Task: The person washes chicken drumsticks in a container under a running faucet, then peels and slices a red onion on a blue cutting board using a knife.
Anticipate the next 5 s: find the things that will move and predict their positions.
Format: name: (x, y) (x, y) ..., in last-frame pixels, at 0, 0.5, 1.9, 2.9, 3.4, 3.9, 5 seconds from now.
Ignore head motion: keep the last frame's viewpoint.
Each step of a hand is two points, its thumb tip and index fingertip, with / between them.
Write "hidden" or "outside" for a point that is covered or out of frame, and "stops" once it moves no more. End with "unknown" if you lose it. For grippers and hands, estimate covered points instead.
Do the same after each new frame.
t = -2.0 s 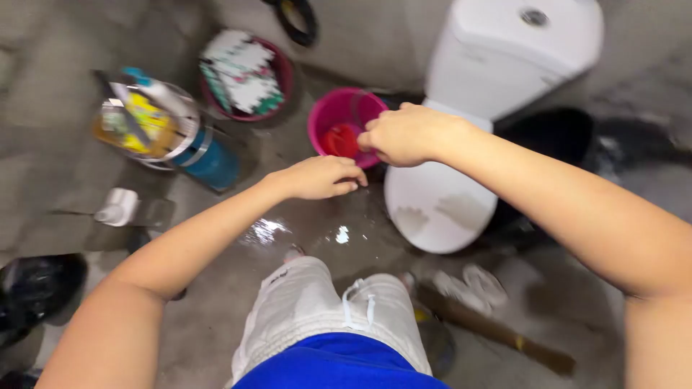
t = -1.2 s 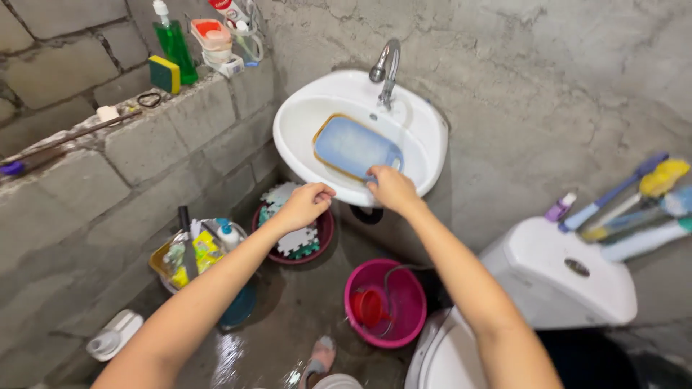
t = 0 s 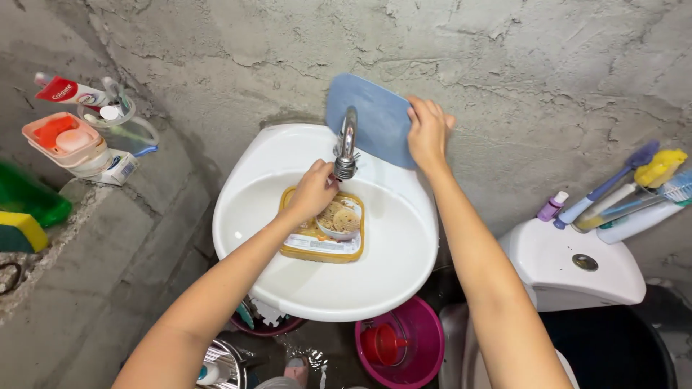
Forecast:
blue cutting board: (375, 121) (341, 106) (347, 120) stops
yellow container lid: (322, 221) (314, 223) (313, 176) (326, 184) stops
left hand: (334, 184)/(334, 177) (323, 192)/(329, 181) (285, 171)/(290, 146) (318, 239)/(327, 208) (312, 240)/(321, 222) (312, 243)/(326, 230) (321, 230)/(323, 213)
right hand: (411, 111)/(408, 102) (378, 133)/(373, 107) (370, 247)/(372, 233) (328, 248)/(335, 225) (340, 236)/(340, 220) (337, 245)/(338, 231) (335, 232)/(345, 213)

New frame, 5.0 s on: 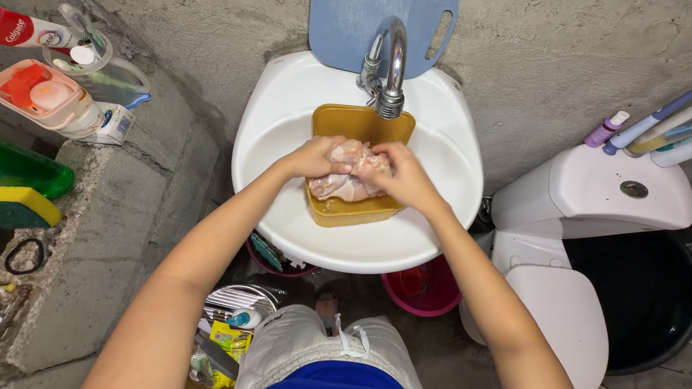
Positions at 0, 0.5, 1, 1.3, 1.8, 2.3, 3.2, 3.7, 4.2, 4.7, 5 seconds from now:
raw chicken drumsticks: (350, 171) (348, 175) (348, 165) (346, 163) (347, 169) (358, 162) (348, 160) (344, 157) (351, 170) (354, 178) (349, 179)
left hand: (349, 173)/(348, 153) (349, 166)/(343, 154) (338, 162)/(335, 142) (338, 161)/(339, 139) (332, 139)/(323, 125) (330, 163)/(316, 141) (325, 124)/(334, 129) (308, 111)/(317, 111) (345, 142)/(340, 130) (334, 158)/(327, 149) (327, 158)/(327, 150)
right hand: (367, 176)/(376, 153) (354, 179)/(366, 164) (378, 173)/(393, 143) (362, 179)/(364, 144) (357, 170)/(364, 150) (377, 145)/(386, 137) (369, 136)/(373, 141) (372, 134)/(378, 136) (369, 141)/(375, 140) (379, 153)/(379, 145) (377, 183)/(368, 159)

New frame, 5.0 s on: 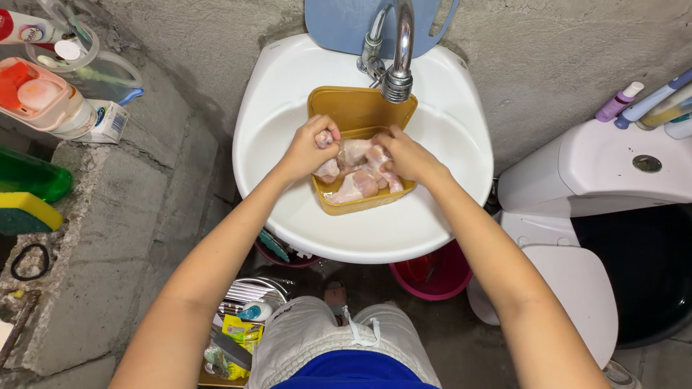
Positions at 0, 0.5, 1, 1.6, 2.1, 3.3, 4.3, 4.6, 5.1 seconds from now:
left hand: (335, 147)/(334, 139) (324, 132)/(322, 123) (349, 144)/(350, 132) (354, 159)/(359, 139) (337, 148)/(333, 132) (363, 177)/(371, 141) (363, 173)/(366, 151) (364, 172)/(365, 154) (356, 172)/(364, 159)
right hand: (386, 170)/(376, 145) (361, 198)/(358, 177) (367, 186)/(364, 177) (381, 165)/(391, 154) (366, 182)/(356, 162) (374, 157)/(367, 161) (371, 181)/(369, 153) (378, 175)/(374, 164) (383, 161)/(383, 158)

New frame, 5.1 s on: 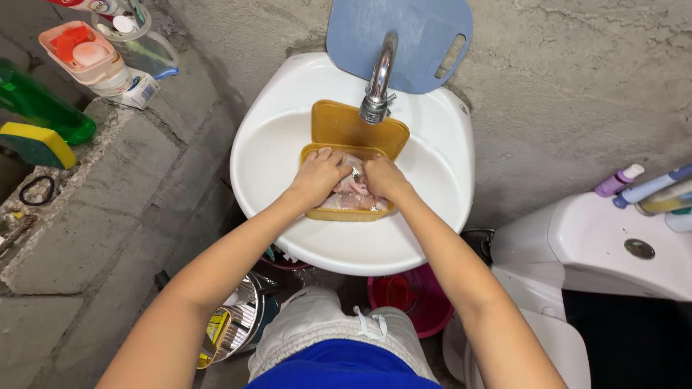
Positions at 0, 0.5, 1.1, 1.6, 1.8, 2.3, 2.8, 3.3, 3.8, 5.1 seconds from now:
yellow plastic container: (348, 184) (348, 184) (352, 182) (364, 179) (365, 176) (374, 178) (370, 180) (358, 192) (363, 186) (363, 186)
raw chicken drumsticks: (353, 185) (361, 183) (359, 181) (371, 168) (366, 164) (365, 166) (370, 175) (362, 193) (366, 188) (355, 191)
left hand: (340, 184)/(350, 173) (353, 194)/(355, 153) (360, 214)/(362, 162) (392, 207)/(377, 153) (396, 199)/(365, 147) (396, 198)/(361, 147) (389, 192)/(378, 153) (352, 188)/(348, 178) (346, 192)/(350, 163) (347, 201)/(345, 190)
right hand: (370, 181)/(371, 178) (388, 141)/(383, 144) (391, 174)/(386, 173) (403, 158)/(409, 148) (388, 158)/(395, 156) (376, 158)/(385, 156) (405, 156)/(409, 158) (395, 186)/(403, 192) (391, 119)/(402, 90) (341, 169)/(339, 177)

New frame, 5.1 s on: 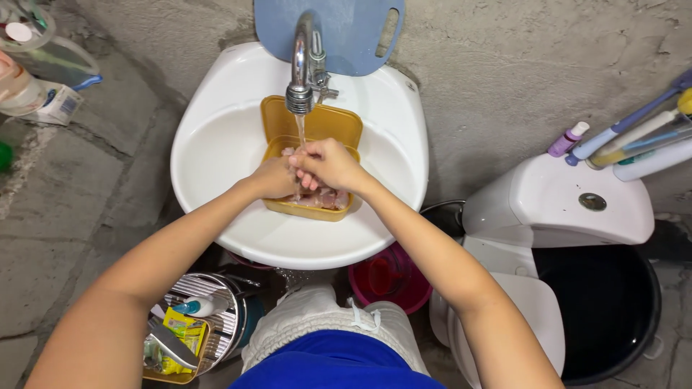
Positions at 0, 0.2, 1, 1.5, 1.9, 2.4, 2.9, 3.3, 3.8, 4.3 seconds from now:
raw chicken drumsticks: (314, 182) (315, 179) (316, 171) (308, 169) (318, 175) (301, 171) (315, 180) (315, 183) (313, 166) (334, 168)
left hand: (309, 193)/(306, 182) (319, 183)/(320, 174) (306, 154)/(310, 144) (312, 166)/(305, 149) (320, 183)/(329, 169) (282, 156)/(280, 139) (305, 184)/(293, 154) (302, 190)/(293, 164) (301, 160)/(308, 154) (299, 162)/(312, 159)
right hand: (293, 161)/(294, 169) (310, 154)/(307, 149) (329, 160)/(331, 152) (311, 180)/(314, 161) (337, 178)/(342, 164) (303, 201)/(297, 177) (325, 166)/(329, 160) (330, 174)/(337, 169) (317, 167)/(324, 154) (300, 184)/(314, 163)

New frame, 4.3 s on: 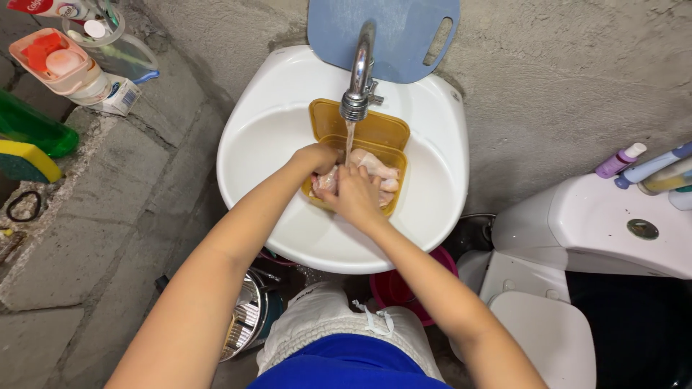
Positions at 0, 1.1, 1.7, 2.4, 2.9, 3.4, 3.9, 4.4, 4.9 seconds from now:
raw chicken drumsticks: (359, 176) (347, 176) (349, 180) (342, 173) (349, 175) (340, 177) (341, 175) stops
left hand: (324, 168)/(337, 165) (317, 189)/(330, 161) (339, 163)/(347, 159) (336, 199)/(345, 189) (352, 213)/(358, 191) (325, 199)/(335, 175) (341, 202)/(330, 173) (337, 204)/(327, 181) (335, 201)/(328, 179)
right hand: (326, 191)/(341, 170) (343, 185)/(342, 180) (371, 186)/(371, 185) (360, 205)/(344, 190) (368, 166)/(371, 175) (358, 202)/(348, 186) (340, 168)/(335, 182) (334, 177)/(345, 183) (340, 175)/(352, 177)

